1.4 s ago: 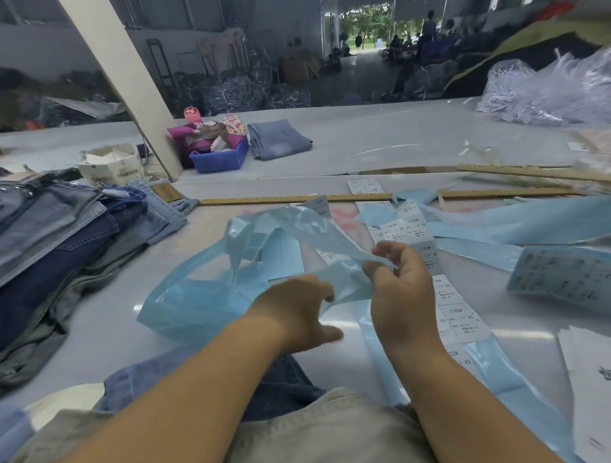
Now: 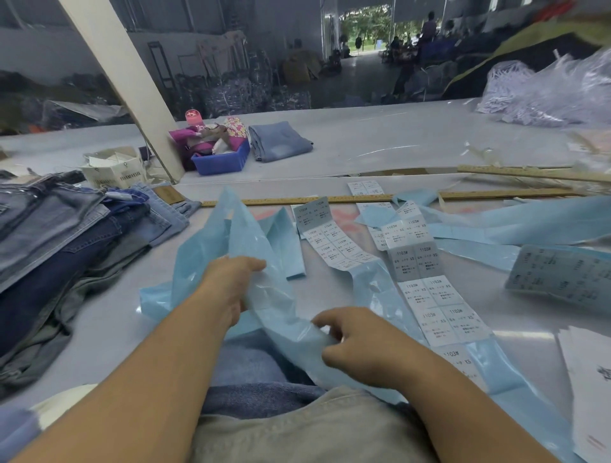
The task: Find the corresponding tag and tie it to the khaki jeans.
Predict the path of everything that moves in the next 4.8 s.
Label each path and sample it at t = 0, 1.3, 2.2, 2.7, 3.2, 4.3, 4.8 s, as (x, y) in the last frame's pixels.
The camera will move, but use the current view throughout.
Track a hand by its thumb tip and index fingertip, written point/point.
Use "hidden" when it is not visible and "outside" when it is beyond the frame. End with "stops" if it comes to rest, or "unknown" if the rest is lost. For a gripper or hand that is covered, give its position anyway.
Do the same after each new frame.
blue strip of white labels: (437, 307) (437, 307) (437, 307) (448, 288) (444, 286) (402, 280) (425, 295)
left hand: (265, 264)/(255, 263) (293, 291)/(294, 276) (287, 279)/(287, 281) (376, 301)/(367, 289) (374, 329)/(392, 304) (379, 339)/(387, 310) (509, 367)/(497, 338)
right hand: (327, 354)/(305, 338) (344, 343)/(358, 329) (338, 332)/(349, 311) (387, 323)/(407, 308) (392, 318)/(401, 298) (375, 320)/(376, 283) (607, 351)/(590, 322)

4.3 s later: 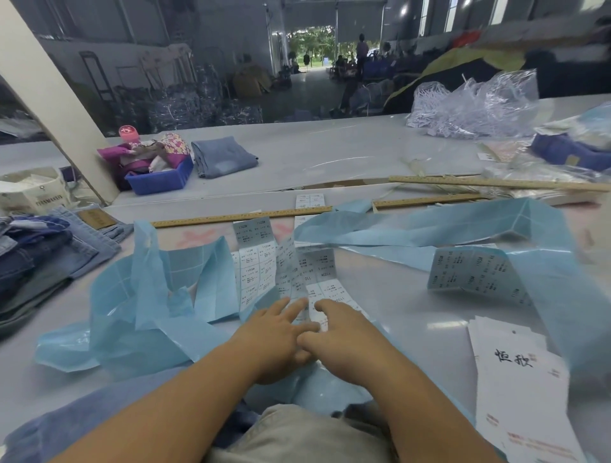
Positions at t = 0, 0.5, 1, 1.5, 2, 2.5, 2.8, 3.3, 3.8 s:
blue strip of white labels: (258, 267) (258, 267) (258, 267) (258, 267) (258, 267) (258, 267) (258, 267) (258, 267) (271, 269)
blue strip of white labels: (329, 291) (352, 303) stops
long folded blue label strip: (482, 272) (482, 272) (491, 269) (499, 274) (417, 329) (436, 342) (440, 341) (516, 271) (439, 283)
left hand: (315, 350)/(324, 320) (424, 362)/(416, 335) (475, 275)/(458, 229) (498, 281)/(499, 290) (430, 343)/(415, 330) (398, 342)/(401, 328) (392, 342)/(405, 328) (276, 316)/(274, 308) (294, 348)/(286, 318)
right hand: (304, 333)/(307, 296) (492, 337)/(481, 312) (534, 326)/(537, 294) (518, 294)/(567, 234) (468, 354)/(527, 280) (503, 391)/(468, 414) (476, 378)/(452, 383) (454, 332)/(443, 322) (292, 377)/(283, 347)

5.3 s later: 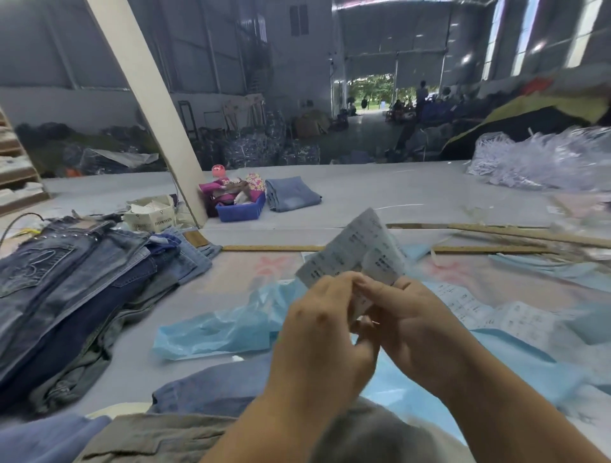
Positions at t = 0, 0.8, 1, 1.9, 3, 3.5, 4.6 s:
looped blue backing strip with a few labels: (286, 310) (328, 329) (327, 332) (324, 334) (257, 341) (231, 325) (217, 334)
left hand: (365, 319)/(369, 290) (366, 357)/(380, 345) (366, 362)/(382, 349) (389, 390)/(396, 361) (215, 294)/(176, 277) (250, 339)/(259, 320) (289, 342)/(291, 296)
right hand: (355, 278)/(336, 276) (385, 357)/(375, 310) (384, 360)/(375, 309) (396, 356)/(382, 327) (338, 391)/(338, 377) (337, 389)/(345, 363) (335, 395)/(342, 374)

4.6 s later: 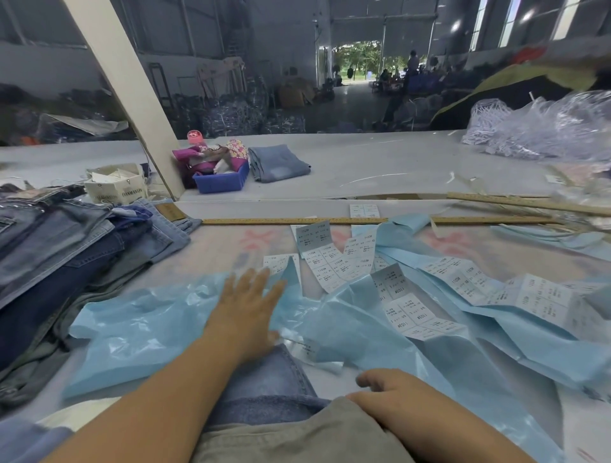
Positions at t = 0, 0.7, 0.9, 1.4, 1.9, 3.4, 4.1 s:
looped blue backing strip with a few labels: (196, 320) (187, 321) (186, 322) (192, 317) (192, 317) (207, 314) (212, 313)
blue strip of white labels: (327, 265) (327, 265) (327, 265) (325, 270) (323, 268) (325, 238) (325, 238)
left hand: (282, 325)/(283, 273) (289, 339)/(282, 319) (288, 341)/(282, 322) (330, 311)/(329, 333) (310, 329)/(315, 290) (259, 323)/(260, 322) (271, 328)/(287, 298)
right hand: (339, 388)/(344, 360) (323, 383)/(320, 354) (335, 373)/(318, 351) (350, 326)/(335, 319) (341, 333)/(337, 328) (338, 344)/(347, 330) (333, 351)/(332, 340)

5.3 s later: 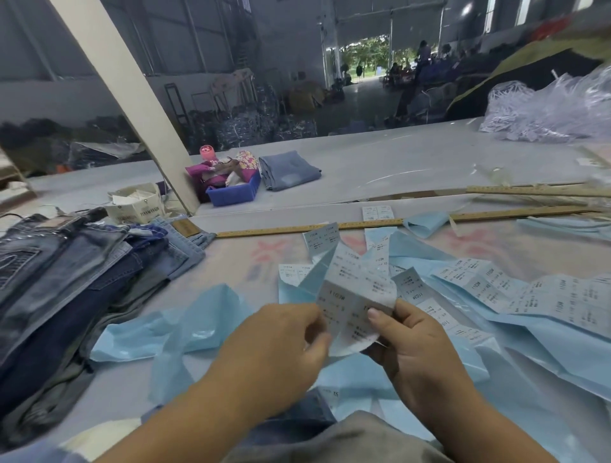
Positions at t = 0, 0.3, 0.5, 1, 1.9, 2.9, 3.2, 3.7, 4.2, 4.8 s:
looped blue backing strip with a few labels: (320, 301) (328, 314) (331, 316) (330, 306) (341, 336) (346, 309) (351, 308) (362, 311) (364, 308) (359, 305)
left hand: (329, 326)/(325, 331) (339, 362)/(305, 279) (345, 371)/(310, 271) (292, 344)/(292, 335) (331, 376)/(318, 317) (340, 355)/(343, 351) (333, 360)/(331, 365) (333, 366)/(325, 377) (342, 366)/(337, 365) (339, 357)/(341, 352)
right hand: (365, 312)/(351, 298) (382, 302)/(370, 286) (396, 294)/(380, 282) (437, 280)/(411, 279) (405, 294)/(389, 282) (321, 374)/(318, 382) (319, 380)/(319, 393) (326, 387)/(331, 408) (330, 390)/(335, 405) (334, 363)/(347, 383)

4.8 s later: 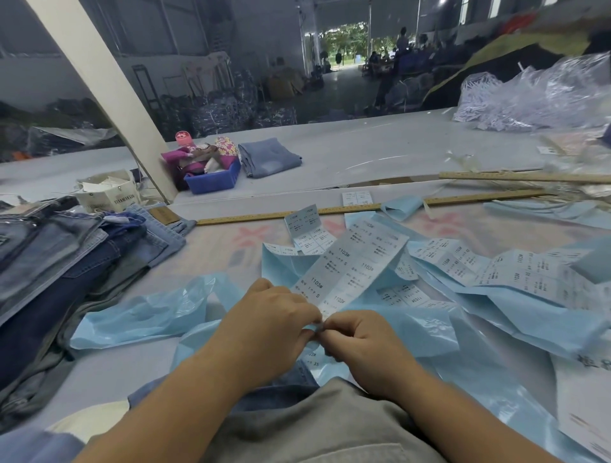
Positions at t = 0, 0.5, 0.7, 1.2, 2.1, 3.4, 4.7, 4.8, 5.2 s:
looped blue backing strip with a few labels: (339, 277) (337, 277) (343, 277) (343, 277) (352, 314) (359, 316) stops
white hang tag with black characters: (587, 396) (587, 396) (587, 396) (587, 396) (587, 396) (573, 404) (603, 404) outside outside
small white size sticker: hidden hidden hidden (324, 299) (393, 268) outside outside outside outside
left hand: (320, 327)/(323, 323) (310, 327)/(304, 336) (311, 327)/(309, 332) (299, 301)/(295, 315) (351, 238)/(348, 250) (603, 424)/(595, 402) outside outside outside
right hand: (316, 333)/(329, 351) (321, 334)/(327, 352) (318, 331)/(326, 350) (322, 335)/(326, 352) (361, 346)/(373, 371) outside outside outside outside

